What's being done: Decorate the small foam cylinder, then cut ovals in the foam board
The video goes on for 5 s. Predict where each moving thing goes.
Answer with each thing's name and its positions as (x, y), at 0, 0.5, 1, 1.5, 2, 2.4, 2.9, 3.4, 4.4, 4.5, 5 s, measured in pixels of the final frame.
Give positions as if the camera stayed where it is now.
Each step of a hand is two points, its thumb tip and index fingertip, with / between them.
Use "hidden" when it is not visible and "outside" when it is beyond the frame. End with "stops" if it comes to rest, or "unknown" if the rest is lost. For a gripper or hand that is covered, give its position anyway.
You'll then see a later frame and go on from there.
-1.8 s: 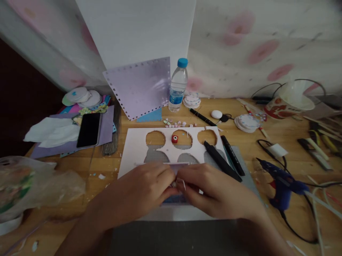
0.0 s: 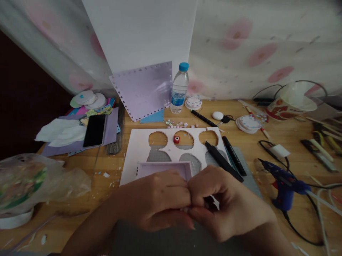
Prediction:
small white foam cylinder: (185, 210) hidden hidden hidden hidden (176, 190) (183, 167) (180, 171) hidden hidden hidden
left hand: (197, 226)/(186, 223) (195, 217)/(178, 212) (168, 221)/(163, 218) outside outside (180, 191)/(186, 174) (184, 171)/(190, 152) (184, 172)/(191, 158) (182, 172)/(172, 182) (180, 171)/(175, 183) (136, 209)/(140, 209)
right hand: (191, 214)/(214, 218) (196, 208)/(216, 212) (253, 216)/(286, 241) outside unknown

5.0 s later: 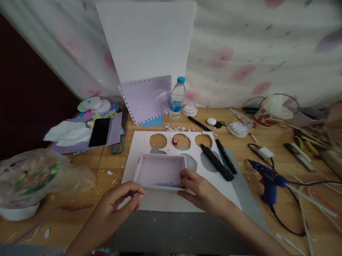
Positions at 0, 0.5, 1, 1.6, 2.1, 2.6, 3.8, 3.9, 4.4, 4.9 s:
lavender rectangular tray: (161, 171) (151, 147) stops
small white foam cylinder: hidden hidden (167, 183) (168, 178) (169, 181) (169, 182) (169, 180) (169, 181) (170, 183) (175, 179)
black utility knife: (217, 163) (217, 163) (214, 156) (204, 189) (202, 209) (191, 211) (189, 210) (189, 210) (209, 198) (218, 175)
left hand: (141, 194)/(143, 195) (149, 197)/(152, 198) (167, 188)/(171, 180) (168, 180)/(168, 178) (169, 183)/(167, 181) (168, 184)/(171, 184) (168, 184)/(172, 182) (168, 184)/(172, 182) (168, 185)/(172, 184) (170, 181)/(177, 180)
right hand: (181, 191)/(181, 190) (191, 162)/(188, 155) (217, 163)/(216, 156) (206, 203)/(203, 195) (203, 217)/(200, 195) (195, 227)/(194, 202) (193, 221)/(189, 197) (193, 221)/(189, 197) (208, 206)/(206, 186) (181, 183)/(184, 191)

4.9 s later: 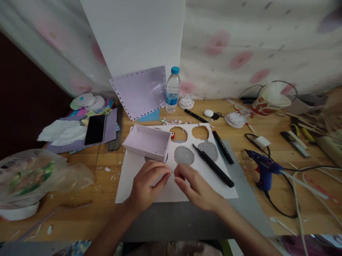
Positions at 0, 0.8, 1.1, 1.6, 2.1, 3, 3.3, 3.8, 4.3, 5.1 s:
lavender rectangular tray: (148, 142) (148, 142) (148, 142) (148, 142) (148, 142) (148, 142) (148, 142) (148, 142) (147, 144) (155, 143)
small white foam cylinder: (171, 172) (169, 170) (169, 171) (168, 172) (168, 171) (169, 172) (169, 170) (146, 161) hidden hidden
left hand: (166, 175)/(172, 173) (168, 173)/(167, 179) (167, 173)/(165, 181) (167, 173)/(165, 181) (168, 173)/(167, 181) (168, 173)/(169, 182) (166, 167)/(165, 181) (144, 159)/(151, 165) (138, 154)/(142, 153) (146, 162)/(153, 157)
right hand: (176, 176)/(180, 183) (172, 174)/(172, 181) (170, 175)/(172, 182) (169, 175)/(172, 181) (168, 174)/(174, 180) (169, 176)/(175, 182) (172, 170)/(175, 180) (151, 233)/(160, 229) (150, 242)/(156, 238) (176, 173)/(165, 169)

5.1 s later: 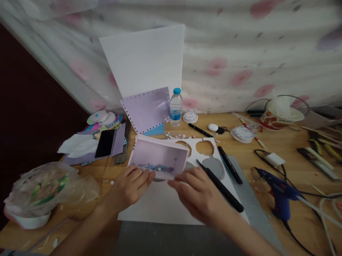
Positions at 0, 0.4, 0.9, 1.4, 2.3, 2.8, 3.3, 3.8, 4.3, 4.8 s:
lavender rectangular tray: (158, 158) (159, 166) (147, 170) (141, 167) (122, 178) (138, 182) (144, 148) (150, 126) (149, 129) (149, 129)
black utility knife: (222, 188) (222, 188) (222, 188) (222, 188) hidden hidden (209, 177) (218, 175) (243, 159) (236, 157)
left hand: (148, 178)/(155, 173) (151, 189)/(156, 186) (139, 190)/(146, 185) (128, 184)/(138, 181) (108, 204)/(121, 195) (126, 207)/(138, 199) (140, 163)/(144, 160) (148, 133)/(150, 131) (150, 184)/(148, 165) unknown
right hand: (176, 193)/(165, 188) (160, 184)/(167, 187) (158, 179)/(150, 176) (164, 161)/(163, 159) (179, 158)/(177, 159) (168, 163)/(166, 163) (204, 176)/(200, 171) (220, 187)/(218, 177) (242, 168)/(240, 151) (214, 147)/(212, 144)

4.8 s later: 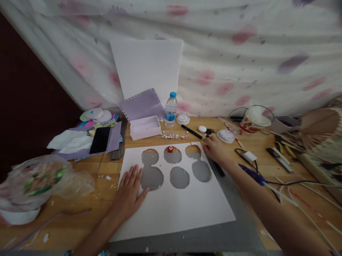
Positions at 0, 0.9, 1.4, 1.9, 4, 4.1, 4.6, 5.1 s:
black utility knife: (220, 152) (209, 150) stops
thick black marker: (217, 166) hidden hidden (221, 158) (194, 158) (189, 161) (183, 172) (188, 197)
black marker cap: hidden hidden hidden hidden (157, 234) (158, 234) (150, 225) (152, 214)
white foam board with oval holes: (171, 178) (175, 181) (179, 177) (175, 188) (187, 170) stops
right hand: (203, 145)/(202, 142) (211, 157)/(209, 152) (217, 153)/(215, 152) (218, 148)/(220, 149) (184, 152)/(176, 151) (182, 154)/(171, 156) (172, 162)/(170, 169) (165, 194)/(169, 201)

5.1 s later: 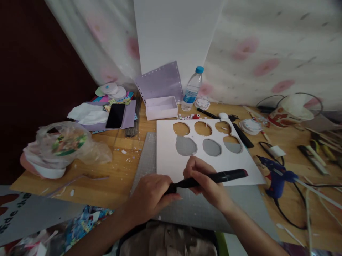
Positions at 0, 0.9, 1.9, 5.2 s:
thick black marker: (209, 178) (208, 188) (236, 196) (215, 156)
left hand: (181, 196)/(170, 194) (189, 199)/(175, 193) (171, 161)/(187, 178) unknown
right hand: (188, 171)/(190, 178) (182, 199)/(180, 186) (209, 179)/(206, 178) (214, 154)/(215, 144)

